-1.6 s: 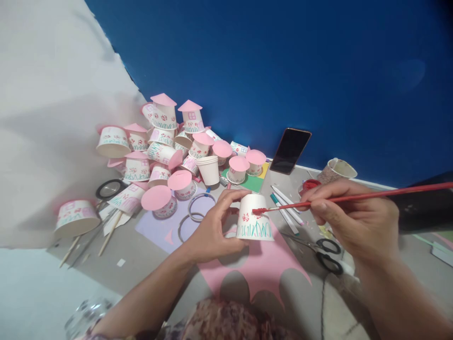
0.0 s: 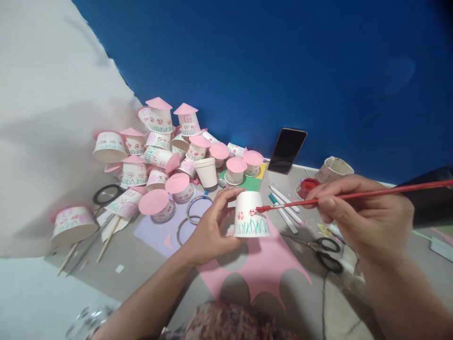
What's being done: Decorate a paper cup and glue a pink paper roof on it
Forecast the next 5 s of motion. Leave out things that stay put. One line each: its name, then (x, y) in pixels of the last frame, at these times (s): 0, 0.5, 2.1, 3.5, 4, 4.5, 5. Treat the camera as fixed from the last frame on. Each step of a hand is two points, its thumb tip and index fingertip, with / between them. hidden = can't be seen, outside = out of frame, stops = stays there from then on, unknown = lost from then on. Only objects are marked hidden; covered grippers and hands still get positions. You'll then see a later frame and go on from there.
left hand: (246, 239)/(245, 191) (248, 244)/(247, 195) (251, 239)/(238, 195) (254, 245)/(243, 197) stops

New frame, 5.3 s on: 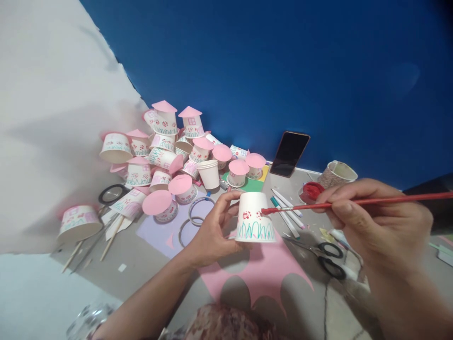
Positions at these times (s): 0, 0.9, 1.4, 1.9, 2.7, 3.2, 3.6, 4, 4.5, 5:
long red paintbrush: (361, 202) (359, 204) (356, 203) (305, 250) (338, 214) (335, 214) (340, 215) stops
left hand: (255, 251)/(246, 197) (255, 249)/(247, 198) (256, 250)/(244, 195) (257, 256)/(246, 190) (245, 242)/(243, 195) (247, 243)/(244, 196) (247, 243)/(245, 197) (249, 245)/(246, 199) stops
right hand: (326, 199)/(329, 203) (322, 202)/(325, 210) (306, 204)/(302, 189) (265, 242)/(262, 198) (310, 213)/(304, 212) (306, 214)/(297, 216) (310, 215)/(302, 216) (306, 217)/(299, 220) (312, 214)/(306, 219) (310, 215)/(304, 221)

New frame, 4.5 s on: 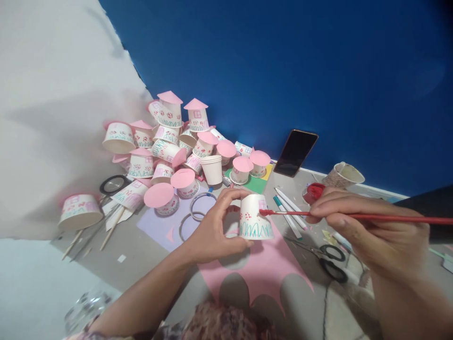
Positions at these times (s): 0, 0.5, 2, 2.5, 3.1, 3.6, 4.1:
long red paintbrush: (358, 216) (357, 217) (359, 206) (359, 207) (360, 207) (361, 209) (354, 209)
right hand: (321, 215)/(316, 219) (319, 215)/(314, 221) (315, 207)/(313, 208) (316, 207)/(314, 210) (316, 205)/(315, 213) (316, 208)/(313, 218) (310, 210)/(307, 218)

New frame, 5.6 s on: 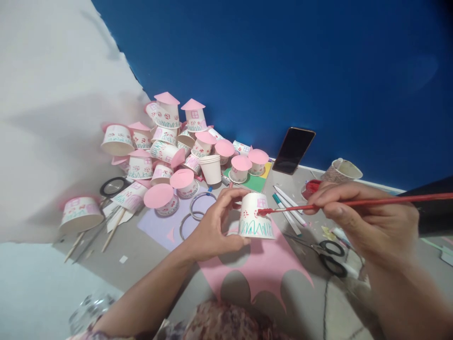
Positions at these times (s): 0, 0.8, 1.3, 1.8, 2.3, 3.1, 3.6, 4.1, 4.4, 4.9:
long red paintbrush: (357, 203) (359, 203) (358, 203) (359, 204) (365, 203) (367, 203) (369, 203) (371, 202) (373, 203) (370, 204)
right hand: (317, 202)/(316, 209) (318, 203)/(316, 208) (316, 204)/(316, 209) (321, 204)/(320, 208) (327, 203)/(324, 208) stops

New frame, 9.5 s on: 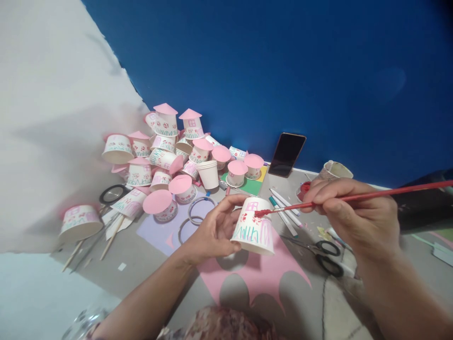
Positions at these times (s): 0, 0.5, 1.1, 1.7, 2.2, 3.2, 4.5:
decorated white paper cup: (253, 225) (252, 225) (252, 224) (253, 224) (254, 224) (250, 210) (246, 208)
long red paintbrush: (352, 197) (357, 198) (356, 199) (351, 201) (351, 200) (382, 184) (330, 148)
left hand: (248, 254)/(250, 202) (246, 252)/(250, 201) (246, 252)/(251, 200) (245, 250)/(249, 201) (247, 253)/(249, 202) (244, 230)/(242, 190) (254, 228)/(240, 188)
right hand: (323, 200)/(319, 203) (330, 201)/(327, 203) (327, 203)/(325, 205) (316, 207)/(314, 210) (314, 203)/(313, 207) (324, 179)/(321, 188) (300, 197)/(306, 175)

